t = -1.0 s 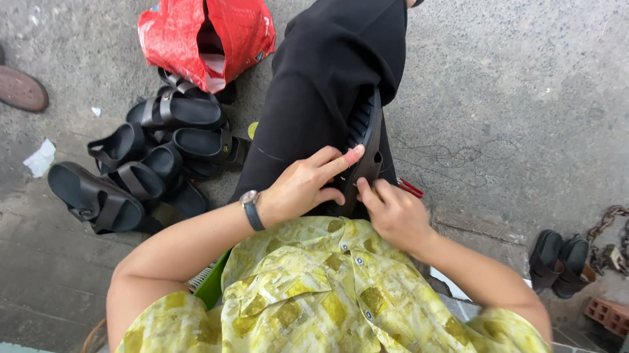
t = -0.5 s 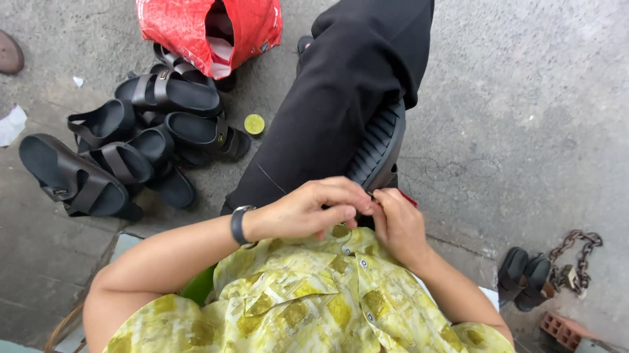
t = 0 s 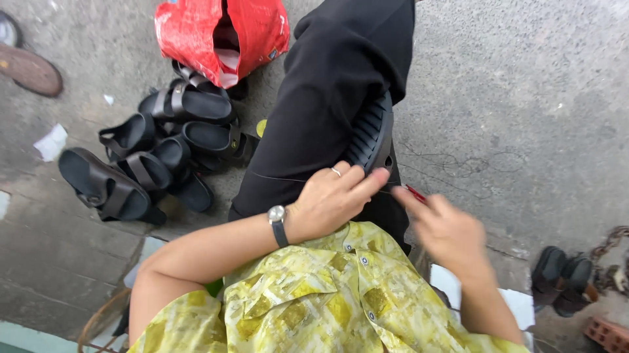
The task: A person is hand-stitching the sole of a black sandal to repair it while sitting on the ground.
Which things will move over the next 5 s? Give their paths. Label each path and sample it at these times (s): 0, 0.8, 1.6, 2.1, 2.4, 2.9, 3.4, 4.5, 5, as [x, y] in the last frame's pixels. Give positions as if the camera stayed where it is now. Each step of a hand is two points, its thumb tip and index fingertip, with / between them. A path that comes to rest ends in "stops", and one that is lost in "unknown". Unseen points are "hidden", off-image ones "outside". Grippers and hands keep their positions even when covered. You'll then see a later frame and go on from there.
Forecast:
black sandal with ridged sole: [371, 147] [372, 152] [378, 156] [367, 159] [370, 159] [369, 154] [372, 156] [370, 160] [366, 157]
stitching awl: [405, 199] [384, 210] [395, 229] [388, 201] [385, 198] [369, 195] [368, 195] [380, 204] [391, 213]
thin sewing thread: [285, 179] [287, 181] [286, 187] [237, 125] [277, 164] [277, 164] [268, 185] [280, 186] [391, 192]
left hand: [367, 194]/[381, 182] [368, 205]/[352, 215] [357, 193]/[369, 205] [313, 131]/[325, 120] [354, 203]/[364, 157] [356, 207]/[363, 156] [348, 200]/[350, 185] [357, 222]/[350, 217] [352, 210]/[348, 186]
right hand: [413, 220]/[394, 194] [391, 214]/[387, 204] [382, 227]/[377, 215] [393, 209]/[373, 191] [390, 206]/[369, 187] [366, 198]/[367, 185] [367, 204]/[371, 187] [389, 211]/[384, 199] [554, 179]/[554, 181]

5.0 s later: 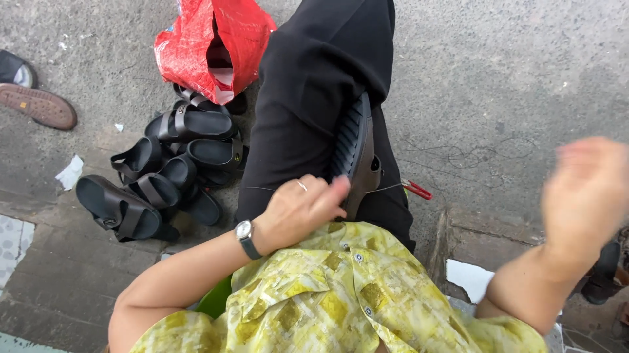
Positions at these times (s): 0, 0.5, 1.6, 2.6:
stitching awl: [387, 207] [399, 215] [365, 185] [381, 203]
thin sewing thread: [385, 187] hidden [273, 161] [272, 187]
left hand: [346, 208]/[340, 184] [344, 154]/[355, 176] [355, 192]/[356, 155] [357, 202]/[359, 201]
right hand: [550, 157]/[551, 159] [383, 210]/[371, 198] [365, 189]/[363, 177] [394, 207]/[382, 196]

